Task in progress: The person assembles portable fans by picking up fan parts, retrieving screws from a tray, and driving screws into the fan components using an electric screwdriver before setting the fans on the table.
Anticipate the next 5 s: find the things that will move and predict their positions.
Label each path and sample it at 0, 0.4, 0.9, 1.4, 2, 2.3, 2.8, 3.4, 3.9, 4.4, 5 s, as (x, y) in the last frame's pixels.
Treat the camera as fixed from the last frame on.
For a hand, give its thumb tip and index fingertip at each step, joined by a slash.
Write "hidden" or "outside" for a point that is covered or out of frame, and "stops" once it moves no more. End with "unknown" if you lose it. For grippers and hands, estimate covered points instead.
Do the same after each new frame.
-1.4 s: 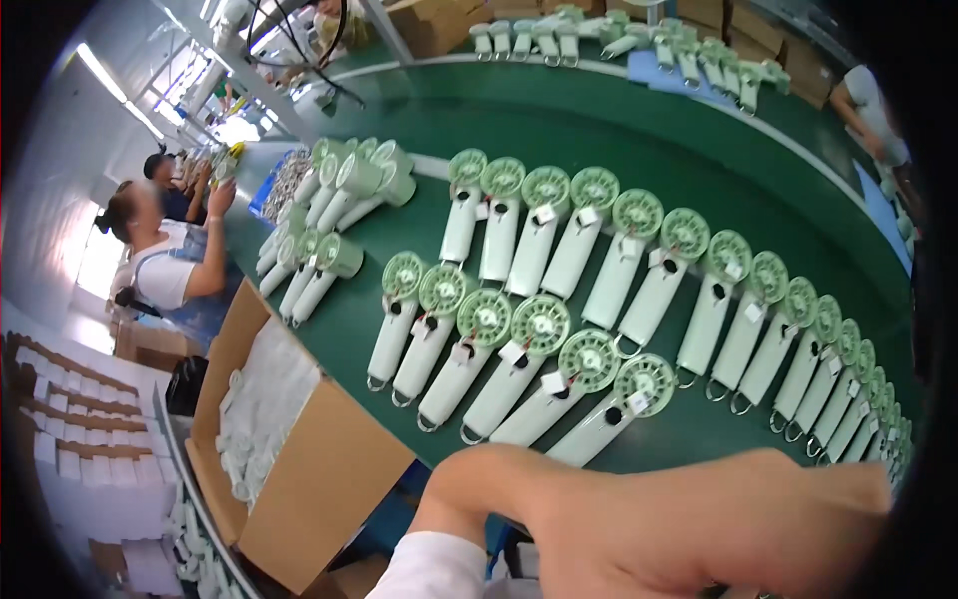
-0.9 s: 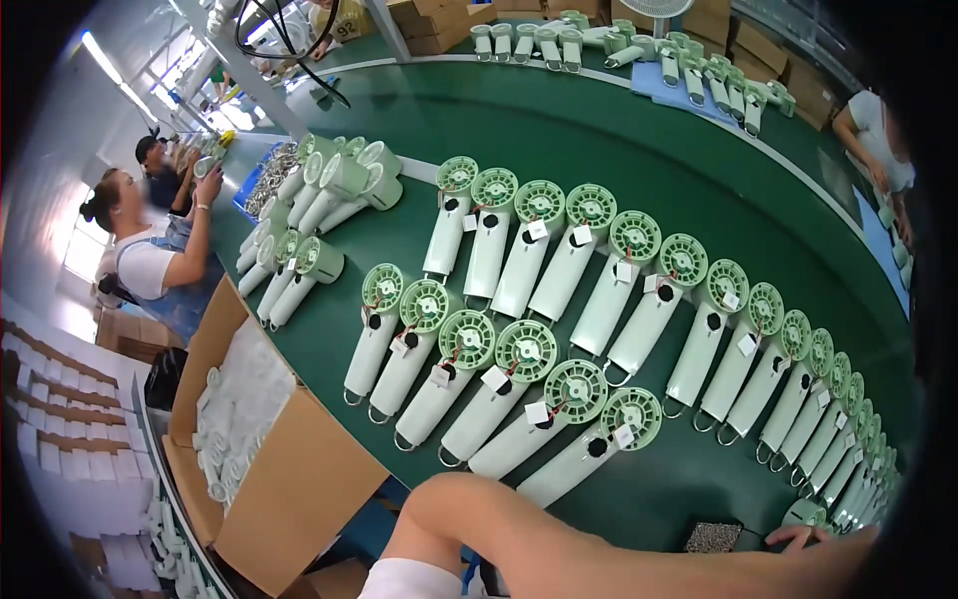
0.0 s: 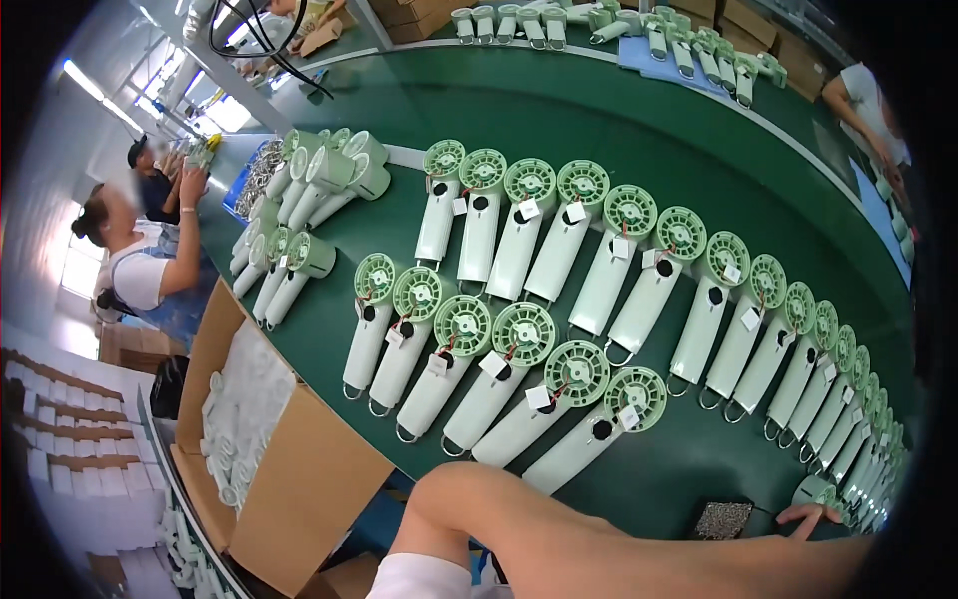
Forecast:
teal electric screwdriver: hidden hidden hidden hidden (822, 549) (820, 551) (827, 547) (825, 542) (824, 538) (823, 532) (832, 520)
left hand: (784, 480)/(831, 462) (781, 474)/(829, 459) (753, 517)/(799, 509) (756, 569)/(800, 565) (761, 547)/(802, 549) (739, 552)/(782, 556) (717, 489)/(769, 494) (619, 457)/(713, 470) outside outside (302, 252)/(285, 236)

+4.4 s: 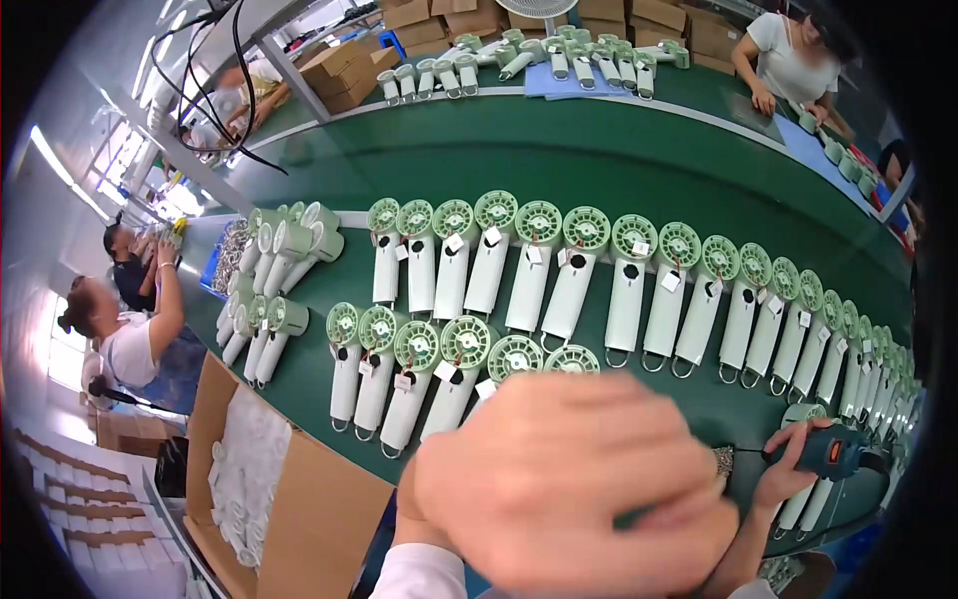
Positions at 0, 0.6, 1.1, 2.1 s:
teal electric screwdriver: (825, 451) (831, 438) (830, 434) (843, 427)
left hand: (696, 497)/(676, 505) (284, 308)/(268, 297) (291, 347)/(263, 331) (286, 349)/(261, 338)
right hand: (803, 425)/(813, 416) (807, 417)/(817, 405) (807, 414)/(816, 404) (815, 408)/(821, 393)

